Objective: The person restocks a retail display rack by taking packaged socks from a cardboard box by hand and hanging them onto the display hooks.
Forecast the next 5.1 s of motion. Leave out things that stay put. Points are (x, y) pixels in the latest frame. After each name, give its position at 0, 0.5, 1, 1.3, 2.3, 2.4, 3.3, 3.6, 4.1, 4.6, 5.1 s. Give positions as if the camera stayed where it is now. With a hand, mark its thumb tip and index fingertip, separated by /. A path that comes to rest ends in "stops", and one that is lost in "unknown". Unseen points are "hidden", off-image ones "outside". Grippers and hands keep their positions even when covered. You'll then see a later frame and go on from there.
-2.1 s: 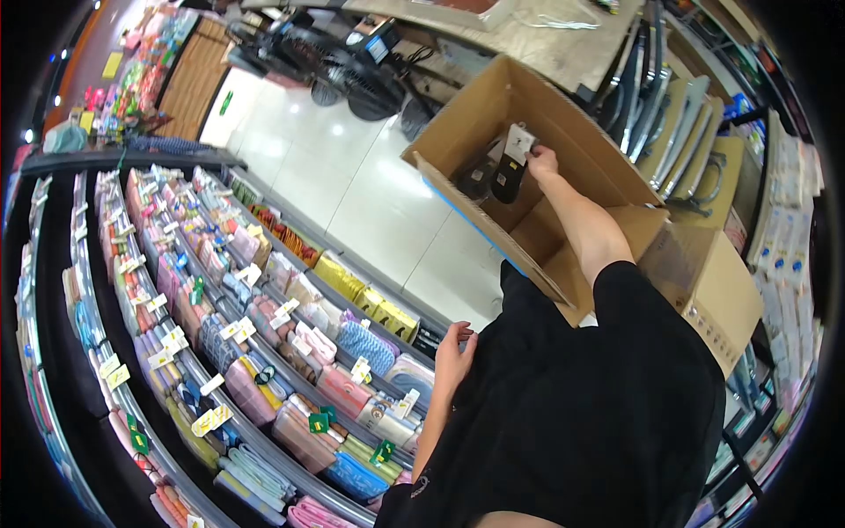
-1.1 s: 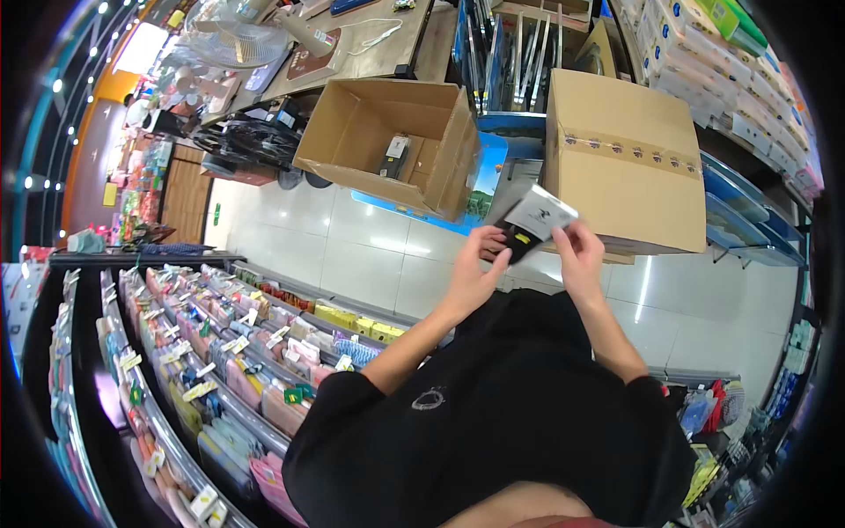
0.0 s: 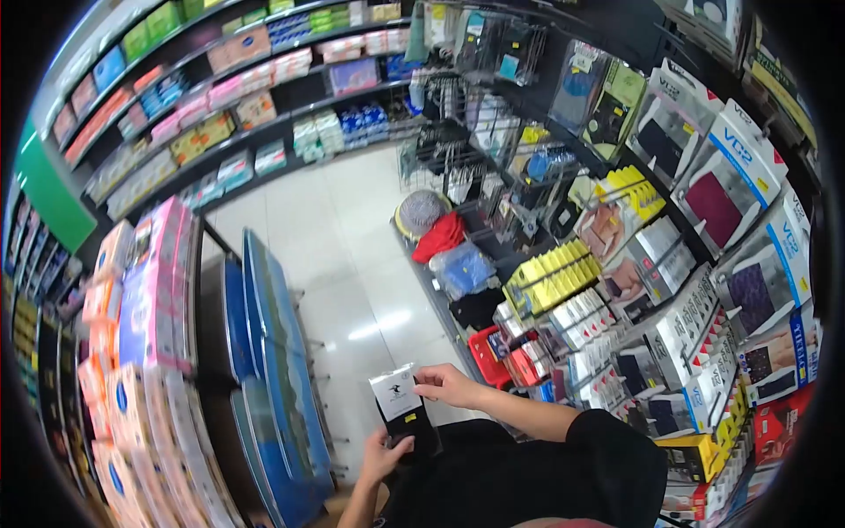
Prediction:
long black sock pack with white label: (404, 413) (358, 264) (377, 182) (398, 155) (453, 58) (454, 61) (557, 72) (549, 68) (549, 68) (549, 68) hidden
left hand: (411, 439)/(404, 429) (349, 282)/(349, 280) (372, 195)/(373, 193) (388, 167)/(390, 164) (382, 151)/(390, 150) (382, 152)/(390, 151) (375, 154)/(383, 152) (373, 153)/(379, 152) (382, 138)/(387, 137) (325, 37)/(333, 33) (318, 85)/(322, 83)
right hand: (414, 388)/(412, 387) (374, 245)/(372, 242) (385, 169)/(390, 174) (406, 143)/(412, 148) (469, 48)/(470, 52) (472, 49)/(474, 53) (564, 63)/(576, 76) (549, 68)/(565, 73) (411, 49)/(413, 41) (225, 132)/(234, 111) (136, 271)/(127, 264)

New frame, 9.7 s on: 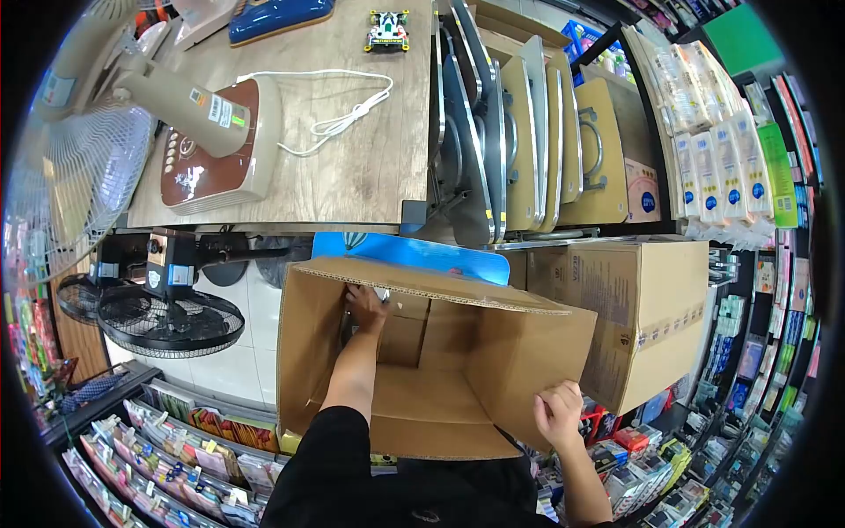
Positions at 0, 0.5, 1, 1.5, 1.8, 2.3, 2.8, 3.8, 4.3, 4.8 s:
short black sock pack with white label: (372, 297) (376, 306) (545, 482) (657, 483) (668, 469) (689, 453) (700, 451) (739, 385) stops
open cardboard box: (425, 359) (420, 358) (424, 379) stops
left hand: (391, 296)/(361, 273) (398, 315)/(372, 282) (559, 473)/(558, 498) (657, 495)/(679, 490) (675, 467)/(679, 457) (698, 447)/(700, 445) (707, 446)/(709, 444) (743, 380)/(745, 378) stops
right hand: (539, 398)/(543, 398) (525, 410)/(530, 413) (572, 478)/(596, 467) (646, 482)/(652, 478) (671, 472)/(671, 470) (689, 458)/(688, 455) (698, 457)/(696, 455) (741, 393)/(738, 391) stops

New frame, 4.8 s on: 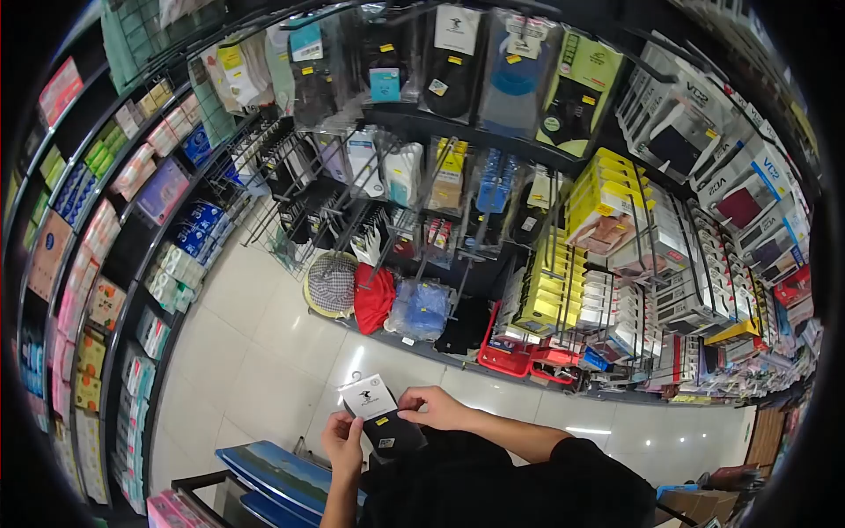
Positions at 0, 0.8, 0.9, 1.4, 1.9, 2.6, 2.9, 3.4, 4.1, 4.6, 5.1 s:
short black sock pack with white label: (380, 417) (320, 391) (322, 389) (334, 376) (365, 345) (363, 317) (367, 303) (384, 275) (400, 228) hidden hidden
left hand: (359, 419)/(353, 418) (300, 387)/(299, 384) (302, 386)/(300, 382) (316, 371)/(313, 367) (348, 336)/(346, 333) (313, 359)/(307, 353) (289, 363)/(287, 359) (278, 366)/(277, 363) (269, 353)/(269, 348) (283, 279)/(288, 272) (293, 307)/(301, 296)
right hand: (400, 416)/(401, 411) (332, 393)/(339, 391) (332, 392)/(338, 388) (344, 362)/(351, 360) (381, 329)/(384, 326) (379, 304)/(381, 313) (383, 294)/(384, 296) (397, 265)/(398, 266) (412, 238)/(424, 236) (363, 255)/(366, 249) (453, 39)/(465, 19)

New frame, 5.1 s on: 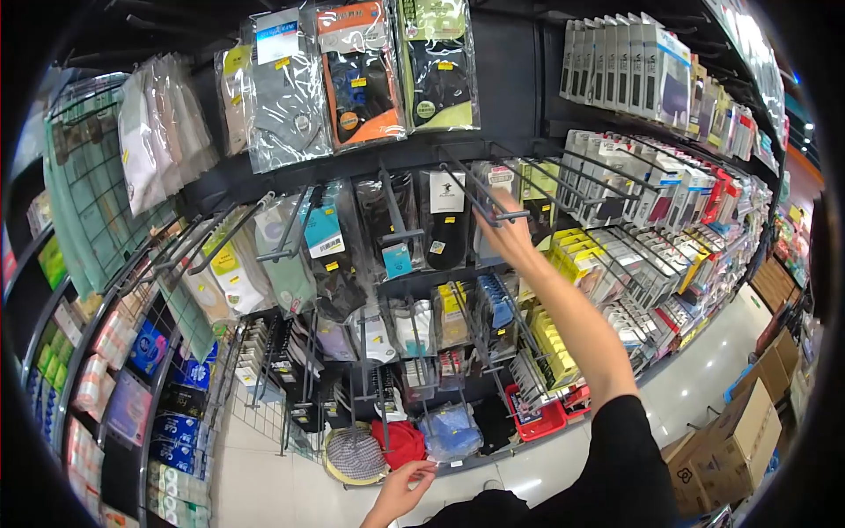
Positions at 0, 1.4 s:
long black sock pack with white label: (445, 218) (478, 263)
left hand: (433, 476)/(432, 464) (425, 492)/(423, 476)
right hand: (480, 210)/(483, 191) (503, 233)/(511, 228)

